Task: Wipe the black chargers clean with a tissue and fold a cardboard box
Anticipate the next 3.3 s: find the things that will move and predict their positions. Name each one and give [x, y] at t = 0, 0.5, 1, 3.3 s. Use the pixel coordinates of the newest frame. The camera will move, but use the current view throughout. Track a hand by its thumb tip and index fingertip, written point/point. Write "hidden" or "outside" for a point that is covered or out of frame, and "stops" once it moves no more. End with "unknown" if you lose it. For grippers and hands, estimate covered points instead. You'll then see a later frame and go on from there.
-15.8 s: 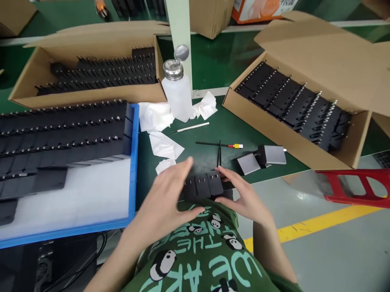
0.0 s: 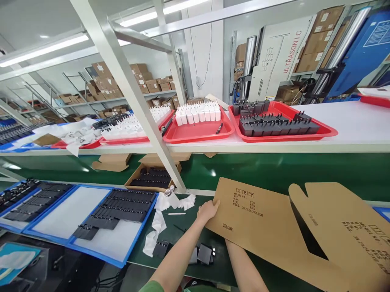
cardboard box packed with black chargers: [259, 223] [259, 225] [245, 217] [246, 217]
left hand: [217, 206]/[213, 204] [216, 207]/[212, 205] [216, 212]/[212, 208] [214, 215]/[211, 213]

